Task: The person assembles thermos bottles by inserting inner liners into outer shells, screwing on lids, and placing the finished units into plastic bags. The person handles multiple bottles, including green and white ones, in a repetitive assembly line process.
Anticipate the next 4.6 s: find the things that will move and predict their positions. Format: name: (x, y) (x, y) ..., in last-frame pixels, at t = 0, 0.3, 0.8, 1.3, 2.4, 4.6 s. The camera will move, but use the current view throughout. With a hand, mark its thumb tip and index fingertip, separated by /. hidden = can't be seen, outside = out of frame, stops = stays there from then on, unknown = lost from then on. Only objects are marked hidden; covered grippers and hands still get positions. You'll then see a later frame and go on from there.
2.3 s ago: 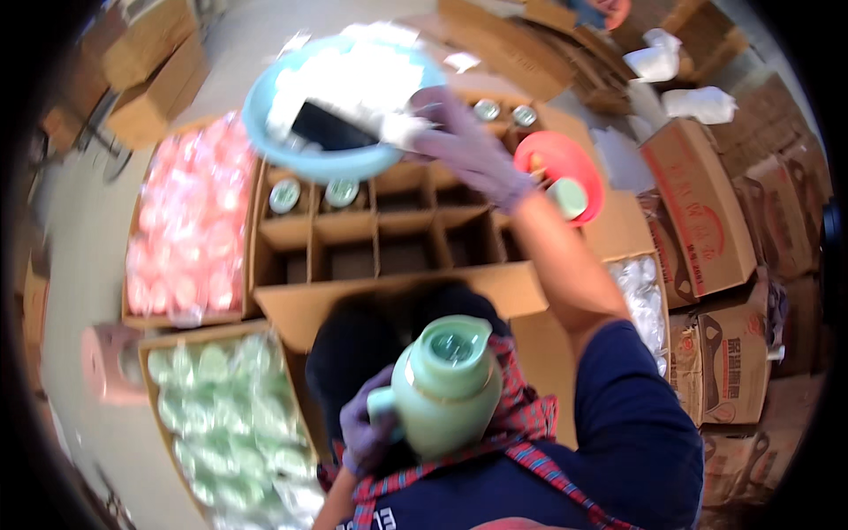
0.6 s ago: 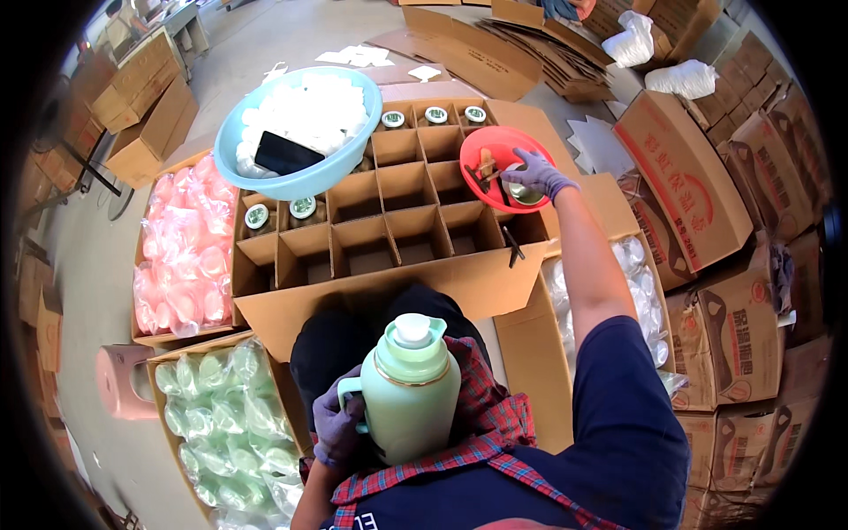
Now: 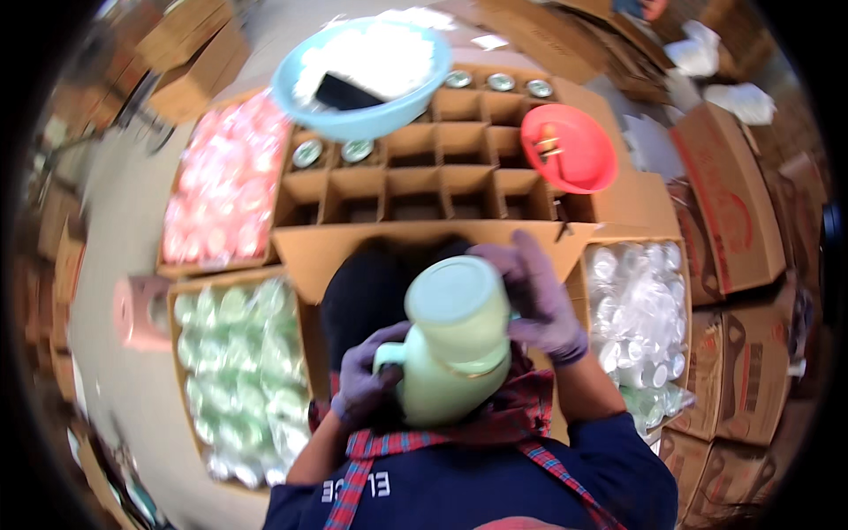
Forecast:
green thermos with handle: (448, 371) (442, 374) (446, 355) (408, 418) (424, 361) (424, 361)
green cup lid: (457, 302) (448, 322) (434, 292) (413, 412) (423, 279) (423, 279)
clear plastic bag: hidden hidden hidden (197, 489) (207, 453) (627, 158)
left hand: (403, 369)/(412, 345) (404, 375)/(416, 355) (437, 403)/(418, 381) (370, 422)/(373, 410) (206, 431)/(207, 437) (444, 186)/(435, 159)
right hand: (506, 329)/(495, 238) (505, 355)/(475, 266) (469, 293)/(444, 253) (474, 416)/(415, 378) (565, 254)/(559, 233) (527, 145)/(507, 115)

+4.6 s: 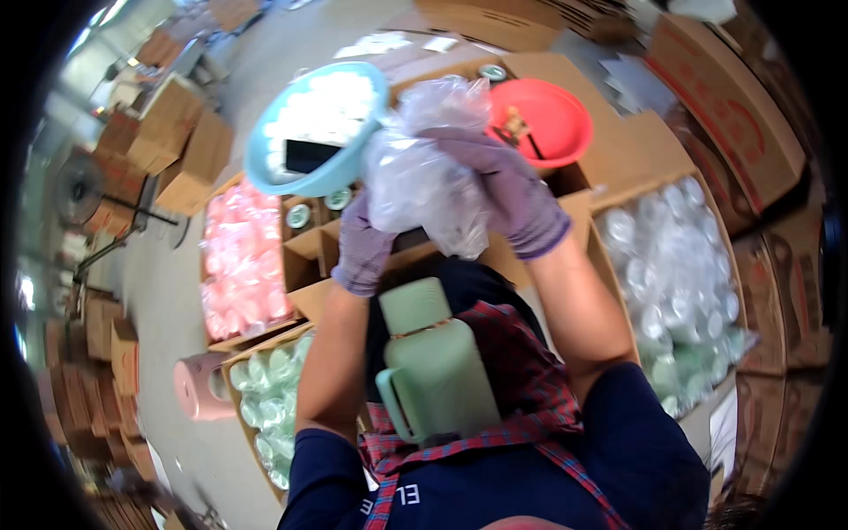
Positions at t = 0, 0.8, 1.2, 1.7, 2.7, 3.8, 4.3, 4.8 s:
green thermos with handle: (437, 378) (437, 378) (437, 378) (447, 383) (474, 396) (461, 355) (446, 348) (589, 344)
green cup lid: (413, 305) (413, 305) (413, 305) (429, 319) hidden (552, 362) (593, 386) (626, 405)
clear plastic bag: (427, 166) (379, 206) (401, 264) (442, 358) (474, 404) (463, 348) (449, 342) (596, 339)
left hand: (407, 217)/(396, 193) (324, 242)/(320, 228) (362, 298)/(365, 286) (419, 458)/(413, 452) (396, 383)/(384, 359) (366, 365)/(364, 361) (342, 373)/(345, 360) (388, 344)/(390, 332)
right hand: (448, 156)/(421, 134) (465, 174)/(467, 151) (452, 257)/(444, 249) (512, 424)/(514, 416) (512, 362)/(486, 334) (487, 296)/(481, 276) (472, 307)/(455, 264) (637, 332)/(643, 297)

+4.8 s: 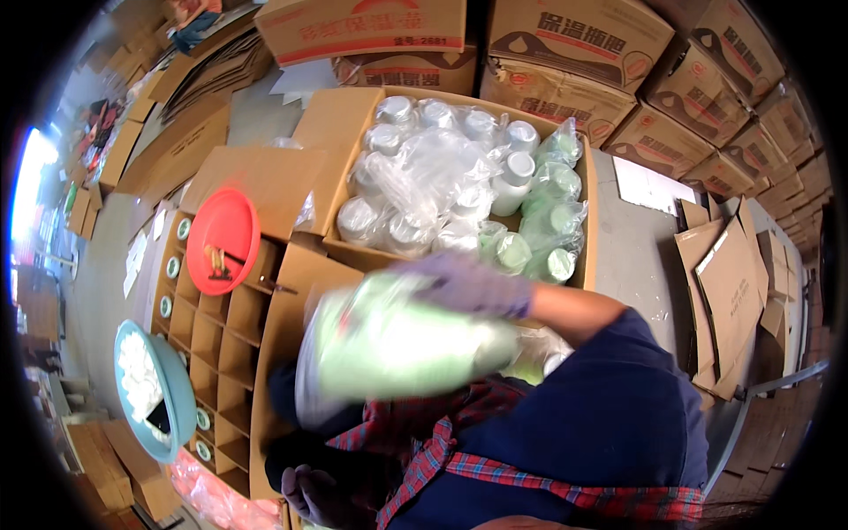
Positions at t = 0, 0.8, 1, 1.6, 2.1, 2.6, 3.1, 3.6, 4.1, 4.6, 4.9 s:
green thermos with handle: (398, 347) (509, 226) (509, 226) (509, 226) (509, 226) (509, 226) (509, 226) (509, 226) hidden hidden hidden
green cup lid: (488, 344) (519, 217) (519, 217) (519, 217) (519, 217) (519, 217) (519, 217) (519, 217) hidden hidden hidden
clear plastic bag: (391, 344) (510, 224) (510, 224) (510, 224) (510, 224) (510, 224) (510, 224) (510, 224) hidden hidden hidden
white thermos shell with handle: (509, 189) (509, 189) (509, 189) (509, 189) (509, 189) (508, 199) (496, 190) (450, 124) (365, 481) (341, 477) (349, 463)
white cup lid: (519, 167) (519, 167) (519, 167) (519, 167) (519, 167) (514, 183) (509, 197) (478, 201) (287, 524) (211, 224) (208, 240)
left hand: (297, 478)/(294, 469) (278, 436)/(271, 431) (274, 435)/(268, 430) (279, 438)/(274, 430) (272, 428)/(270, 421) (263, 451)/(261, 446) (274, 468)/(272, 464) (308, 452)/(286, 443) (301, 469)/(305, 442) (282, 482)/(281, 464) (292, 465)/(289, 452)
right hand: (421, 298)/(397, 268) (479, 202)/(479, 199) (510, 161)/(513, 162) (444, 296)/(449, 287) (457, 279)/(460, 274) (510, 193)/(520, 161) (498, 202)/(499, 186) (504, 216)/(470, 160) (366, 465)/(297, 471) (227, 238)/(219, 224) (239, 254)/(245, 248)

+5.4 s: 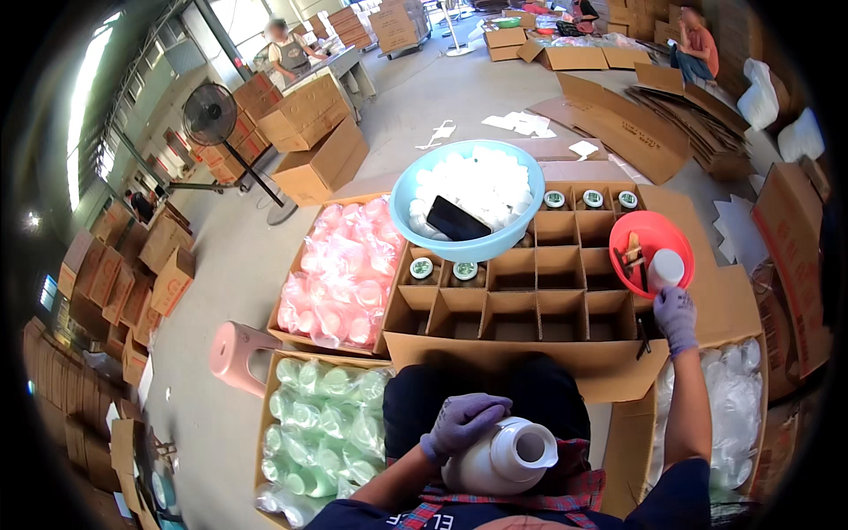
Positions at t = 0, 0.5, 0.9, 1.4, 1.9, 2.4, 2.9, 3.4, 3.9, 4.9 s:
white thermos shell with handle: (497, 458) (520, 442) (525, 429) (481, 466) (521, 476) (541, 483) (555, 481) (542, 478) (500, 491) (487, 500)
black-handled scraping tool: (643, 276) (643, 276) (659, 276) (679, 276) (575, 490) (569, 500) (571, 487) (558, 497) (543, 508) (631, 475)
left hand: (500, 410)/(507, 406) (485, 407)/(496, 403) (493, 403)/(504, 400) (506, 414)/(501, 417) (520, 429)/(519, 431) (523, 442)/(518, 439) (526, 443)/(515, 444) (521, 441)/(508, 442) (531, 465)/(523, 468) (536, 475)/(528, 477)
right hand: (659, 294)/(663, 296) (662, 273)/(660, 265) (647, 264)/(648, 266) (685, 296)/(675, 292) (583, 509)/(575, 487) (578, 499)/(583, 494) (586, 500)/(591, 485) (582, 490)/(588, 477) (565, 512)/(573, 506) (549, 520)/(545, 493)

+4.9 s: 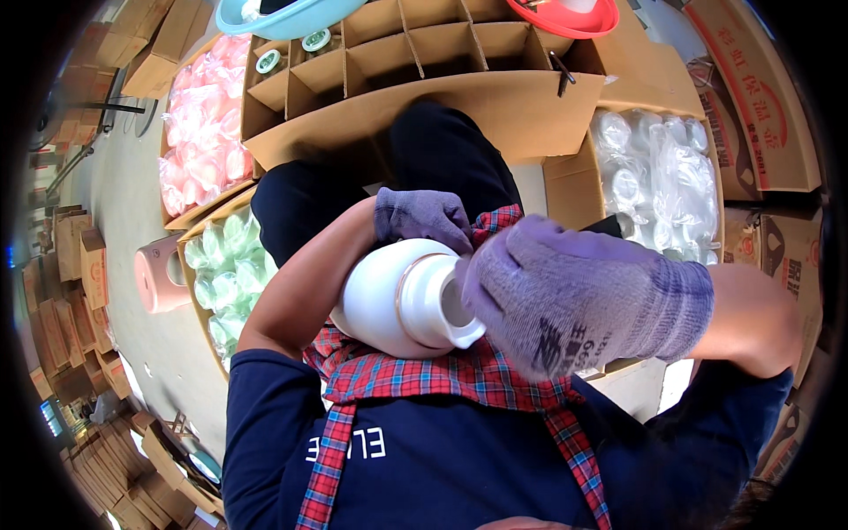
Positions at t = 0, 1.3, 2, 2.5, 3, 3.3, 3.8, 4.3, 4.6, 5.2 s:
white thermos shell with handle: (401, 299) (405, 224) (317, 159) (288, 182) (299, 179) (299, 175) (300, 175) (305, 176) (303, 174) (291, 172)
black-handled scraping tool: (599, 229) (503, 286) (457, 264) (408, 241) (435, 216) (428, 179) (424, 222) (436, 206) (423, 220) (424, 161)
left hand: (467, 252)/(459, 257) (365, 256)/(357, 279) (238, 178)/(257, 188) (254, 226)/(261, 253) (271, 223)/(271, 259) (268, 219)/(270, 252) (273, 217)/(272, 253) (282, 219)/(282, 255) (278, 219)/(278, 255) (269, 171)/(264, 198)
right hand: (501, 312)/(477, 268) (520, 300)/(516, 292) (433, 214)/(407, 134) (420, 261)/(425, 253) (435, 227)/(461, 224) (454, 202)/(470, 187) (430, 234)/(456, 246) (447, 214)/(473, 210) (433, 225)/(453, 218) (468, 167)/(467, 136)

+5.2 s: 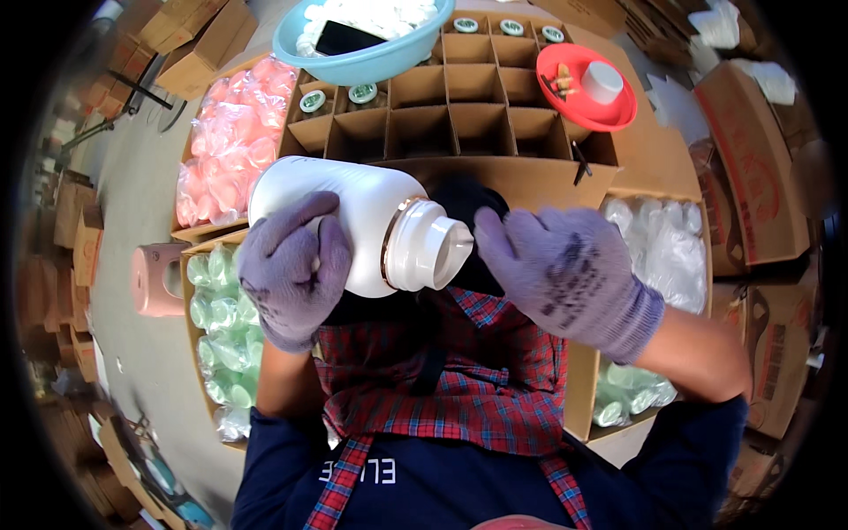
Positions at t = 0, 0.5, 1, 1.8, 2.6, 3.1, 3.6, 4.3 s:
white thermos shell with handle: (351, 225) (369, 215) (411, 267) (436, 292) (439, 273) stops
black-handled scraping tool: (473, 242) (563, 216) (620, 116) (612, 123) stops
round thermos base cap with black center: hidden hidden hidden (434, 215) (426, 169) (403, 120) (412, 121) (387, 113)
left hand: (328, 218)/(317, 242) (280, 172)/(286, 207) (359, 289)/(349, 295) (368, 237)/(392, 191) (400, 181)/(404, 141) (388, 122)/(386, 95) (396, 123)/(393, 102) (365, 146)/(351, 110)
right hand: (506, 252)/(510, 226) (568, 241)/(556, 209) (618, 121)/(613, 113) (449, 241)/(453, 192) (473, 132)/(450, 136) (416, 131)/(423, 74) (424, 120)/(436, 102) (516, 7)/outside

